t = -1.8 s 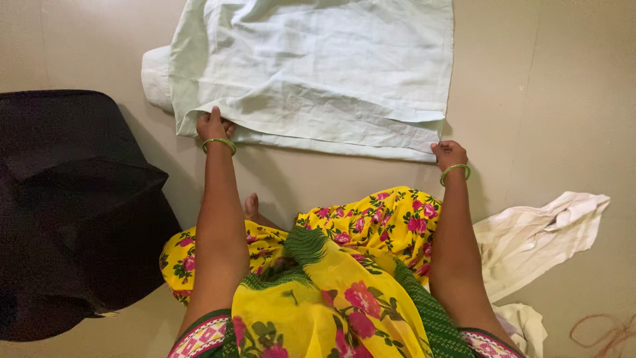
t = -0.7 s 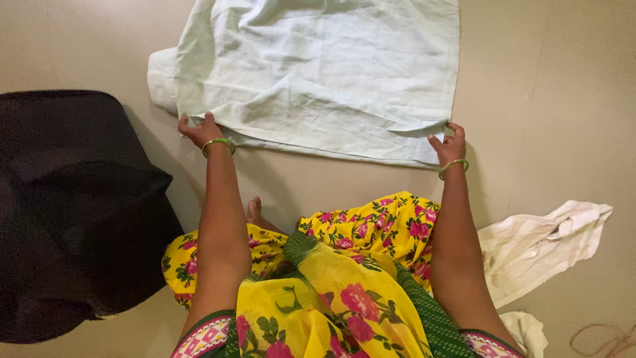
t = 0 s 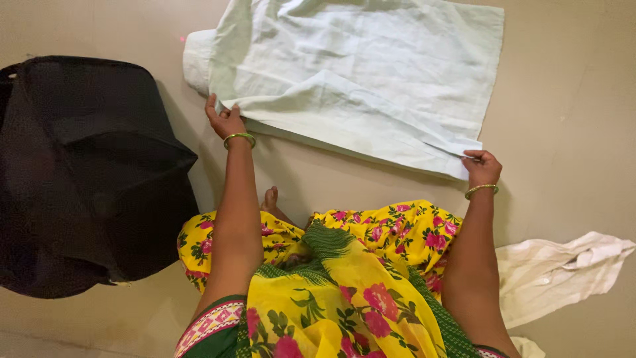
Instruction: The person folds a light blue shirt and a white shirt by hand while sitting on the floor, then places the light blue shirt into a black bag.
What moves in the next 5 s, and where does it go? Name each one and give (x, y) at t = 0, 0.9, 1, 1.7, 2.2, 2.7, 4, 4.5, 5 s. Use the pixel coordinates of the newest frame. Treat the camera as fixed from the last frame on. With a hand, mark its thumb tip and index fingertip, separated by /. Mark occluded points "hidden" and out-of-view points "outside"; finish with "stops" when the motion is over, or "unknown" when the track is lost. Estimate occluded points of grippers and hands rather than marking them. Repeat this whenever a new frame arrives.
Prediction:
light blue shirt: (350, 78) (359, 82) (361, 81) (356, 75) (344, 74) (347, 85) (355, 113) (359, 107) (356, 105)
left hand: (236, 108)/(215, 95) (264, 111)/(259, 103) (264, 111)/(259, 107) (262, 93)/(255, 89) (279, 129)/(271, 96) (293, 134)/(285, 101) (319, 152)/(304, 129) (316, 149)/(313, 141) (316, 144)/(307, 135)
right hand: (462, 157)/(466, 151) (320, 93)/(313, 82) (320, 100)/(318, 93) (343, 86)/(343, 78) (341, 134)/(354, 103) (402, 153)/(421, 125) (471, 186)/(488, 168) (476, 181)/(483, 176) (472, 179)/(477, 172)

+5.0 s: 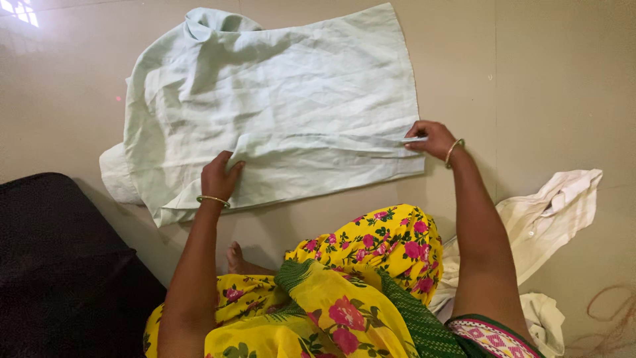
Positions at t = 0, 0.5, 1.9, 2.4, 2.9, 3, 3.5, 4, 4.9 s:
light blue shirt: (270, 113) (273, 107) (280, 101) (281, 102) (277, 104) (275, 106) (273, 117) (276, 118) (264, 135)
left hand: (244, 163)/(234, 157) (230, 136)/(222, 131) (152, 175)/(159, 166) (150, 176)/(154, 172) (156, 191)/(160, 187) (160, 197)/(158, 189) (250, 172)/(243, 145) (230, 180)/(215, 153) (226, 131)/(211, 102)
right hand: (406, 148)/(409, 140) (398, 104)/(404, 90) (425, 106)/(437, 89) (424, 125)/(432, 107) (414, 134)/(421, 123) (418, 130)/(422, 123) (321, 158)/(317, 131) (368, 158)/(370, 129) (292, 140)/(282, 110)

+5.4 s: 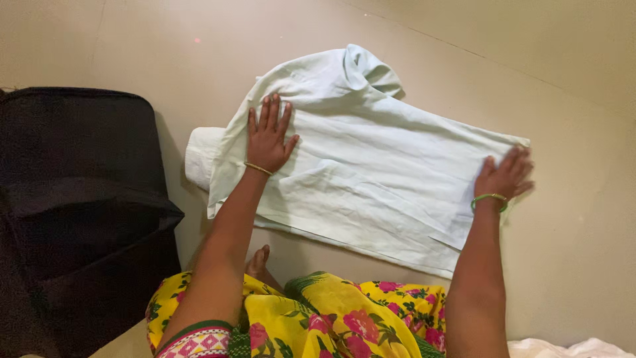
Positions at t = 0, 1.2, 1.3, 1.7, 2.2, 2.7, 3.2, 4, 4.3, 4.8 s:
light blue shirt: (354, 167) (360, 173) (362, 174) (361, 171) (362, 174) (367, 175) (365, 174) (355, 202) (359, 205) (357, 210)
left hand: (298, 134)/(287, 102) (314, 141)/(308, 110) (315, 140)/(307, 108) (310, 137)/(297, 105) (318, 135)/(308, 99) (311, 123)/(302, 93) (295, 85)/(288, 74) (273, 142)/(279, 140) (280, 151)/(283, 146) (293, 159)/(290, 138)
right hand: (487, 161)/(518, 150) (441, 43)/(443, 20) (424, 57)/(431, 38) (437, 100)/(455, 79) (455, 156)/(473, 127) (511, 150)/(538, 129) (515, 164)/(524, 161) (491, 236)/(484, 233) (487, 249)/(478, 242) (428, 129)/(419, 126)

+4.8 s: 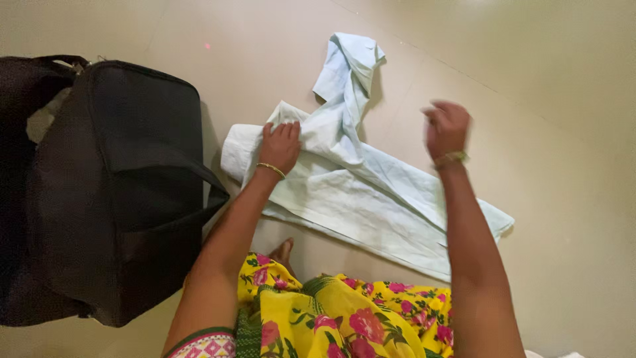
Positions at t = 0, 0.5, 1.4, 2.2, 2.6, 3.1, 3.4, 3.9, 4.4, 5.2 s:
light blue shirt: (360, 197) (357, 193) (368, 185) (370, 186) (362, 186) (365, 186) (366, 184) (373, 182) (377, 186) (369, 195)
left hand: (298, 144)/(296, 123) (299, 148)/(295, 123) (297, 149)/(292, 119) (295, 152)/(289, 121) (294, 147)/(290, 126) (294, 152)/(288, 125) (296, 151)/(288, 123) (295, 142)/(290, 113) (289, 135)/(297, 124) (293, 124)/(292, 125)
right hand: (434, 119)/(426, 115) (349, 72)/(352, 55) (484, 123)/(514, 116) (557, 87)/(573, 90) (526, 188)/(539, 184) (452, 205)/(463, 180) (462, 198)/(467, 190) (553, 210)/(564, 213) (550, 224)/(553, 223) (502, 213)/(505, 213)

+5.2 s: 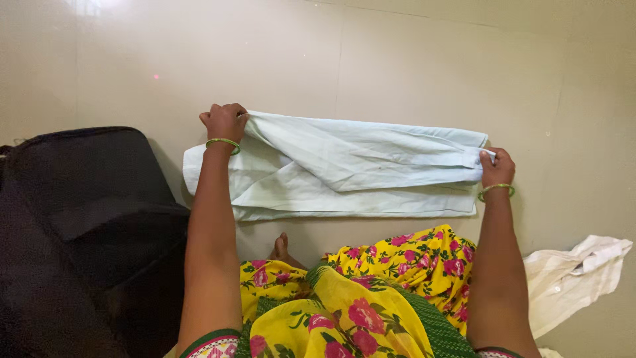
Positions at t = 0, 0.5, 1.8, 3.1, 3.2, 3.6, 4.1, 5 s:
light blue shirt: (343, 169) (334, 167) (327, 168) (323, 170) (323, 169) (326, 166) stops
left hand: (245, 117)/(244, 118) (236, 112)/(230, 114) (234, 105)/(224, 113) (232, 110)/(233, 123) (232, 111)/(229, 116) (221, 104)/(217, 112) (220, 106)/(189, 91) (285, 137)/(269, 109)
right hand: (481, 150)/(484, 149) (472, 138)/(476, 138) (396, 158)/(408, 133) (282, 160)/(270, 151) (283, 162)/(269, 152) (293, 166)/(288, 148) (309, 162)/(309, 135) (400, 149)/(409, 122)

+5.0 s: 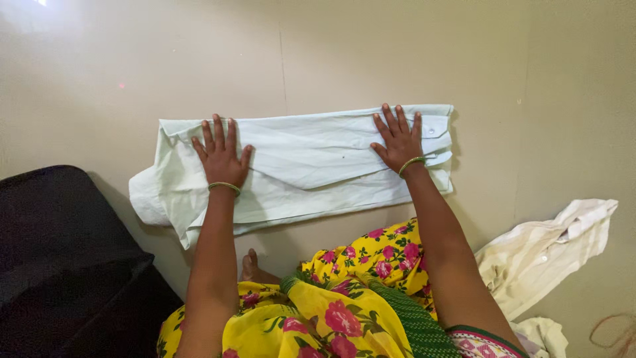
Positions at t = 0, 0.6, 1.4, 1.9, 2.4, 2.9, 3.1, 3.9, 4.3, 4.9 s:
light blue shirt: (300, 167) (308, 167) (300, 162) (302, 164) (304, 164) (288, 163) (274, 163) (263, 158) (264, 155) (264, 165)
left hand: (251, 146)/(231, 119) (243, 144)/(220, 119) (380, 176)/(382, 147) (379, 178)/(383, 151) (379, 178)/(382, 150) (354, 130)/(362, 128) (320, 122)/(341, 123) (302, 117)/(294, 109) (299, 122)/(291, 112) (327, 149)/(316, 119)
right hand: (372, 144)/(377, 115) (405, 129)/(414, 102) (428, 138)/(457, 135) (430, 136)/(444, 142) (427, 143)/(435, 143) (397, 147)/(404, 138) (347, 155)/(347, 146) (338, 168)/(334, 151) (316, 173)/(317, 146) (327, 163)/(330, 138)

